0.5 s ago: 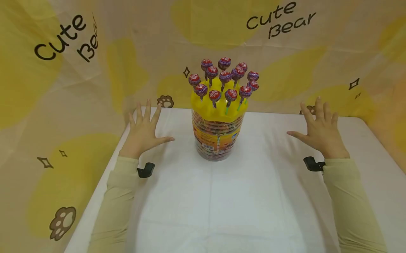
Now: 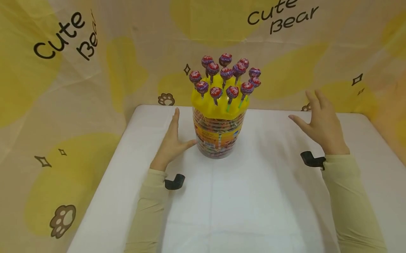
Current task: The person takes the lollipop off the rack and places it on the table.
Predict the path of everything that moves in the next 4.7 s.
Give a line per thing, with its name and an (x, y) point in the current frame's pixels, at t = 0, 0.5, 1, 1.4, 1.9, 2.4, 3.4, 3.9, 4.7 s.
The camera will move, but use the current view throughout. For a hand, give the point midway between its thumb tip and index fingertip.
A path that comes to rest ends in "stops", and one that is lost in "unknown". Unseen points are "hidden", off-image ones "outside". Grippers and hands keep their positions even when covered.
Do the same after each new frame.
purple-wrapped lollipop with yellow stick: (254, 73) (254, 73) (254, 73) (254, 74) (257, 71) (269, 77) (254, 125) (249, 134) (247, 135)
left hand: (186, 124) (201, 126) stops
right hand: (297, 103) (278, 96) (250, 89) (249, 86) (250, 82) (260, 87) (251, 134) (249, 142) (247, 142)

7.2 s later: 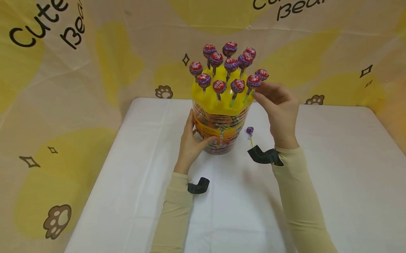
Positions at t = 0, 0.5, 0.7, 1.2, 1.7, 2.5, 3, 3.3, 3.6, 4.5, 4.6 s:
purple-wrapped lollipop with green stick: (262, 75) (259, 75) (260, 74) (270, 69) (277, 78) (273, 105) (269, 115) (264, 121) (261, 126) (258, 130) (258, 130)
right hand: (255, 88) (253, 84) (253, 84) (262, 80) (269, 88) (267, 112) (264, 122) (261, 127) (259, 133) stops

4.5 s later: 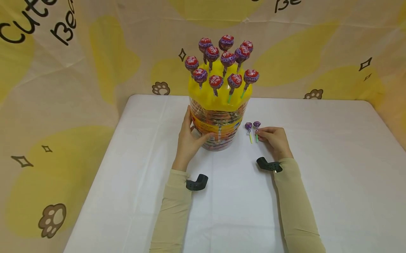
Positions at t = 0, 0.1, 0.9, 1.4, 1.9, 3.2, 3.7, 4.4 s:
purple-wrapped lollipop with yellow stick: (247, 46) (247, 46) (247, 46) (247, 46) (247, 46) (247, 46) (247, 47) (277, 52)
right hand: (256, 132) (256, 132) (257, 133) (257, 132) (261, 113) (242, 65) (240, 63) (263, 67)

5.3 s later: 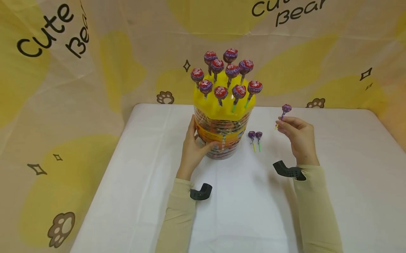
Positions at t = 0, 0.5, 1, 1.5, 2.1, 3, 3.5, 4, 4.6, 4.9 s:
purple-wrapped lollipop with yellow stick: (286, 110) (277, 122) (271, 132) (268, 135) stops
right hand: (277, 120) (271, 132) (268, 142) (267, 144) (267, 144) (268, 141) (270, 131) (272, 123) (262, 108) (254, 101)

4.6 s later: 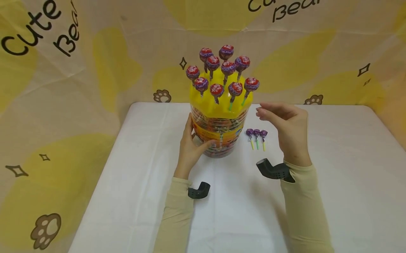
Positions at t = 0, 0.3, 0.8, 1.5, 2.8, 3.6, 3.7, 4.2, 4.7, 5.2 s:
purple-wrapped lollipop with green stick: (251, 85) (251, 85) (250, 85) (257, 82) (277, 102) (282, 109) (283, 111) (275, 124) (273, 131) (273, 133)
right hand: (260, 106) (251, 99) (243, 99) (247, 94) (268, 113) (275, 119) (275, 121) (271, 132) (271, 139) (271, 141)

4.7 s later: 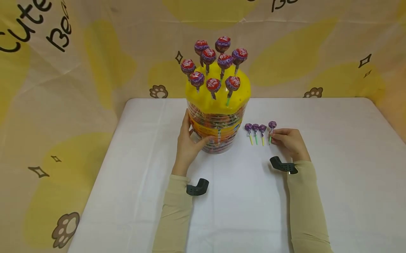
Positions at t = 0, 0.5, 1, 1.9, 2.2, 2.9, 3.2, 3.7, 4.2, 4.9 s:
right hand: (270, 134) (270, 136) (270, 136) (269, 136) (269, 135) (275, 119) (278, 113) (279, 109) (266, 99) (242, 82)

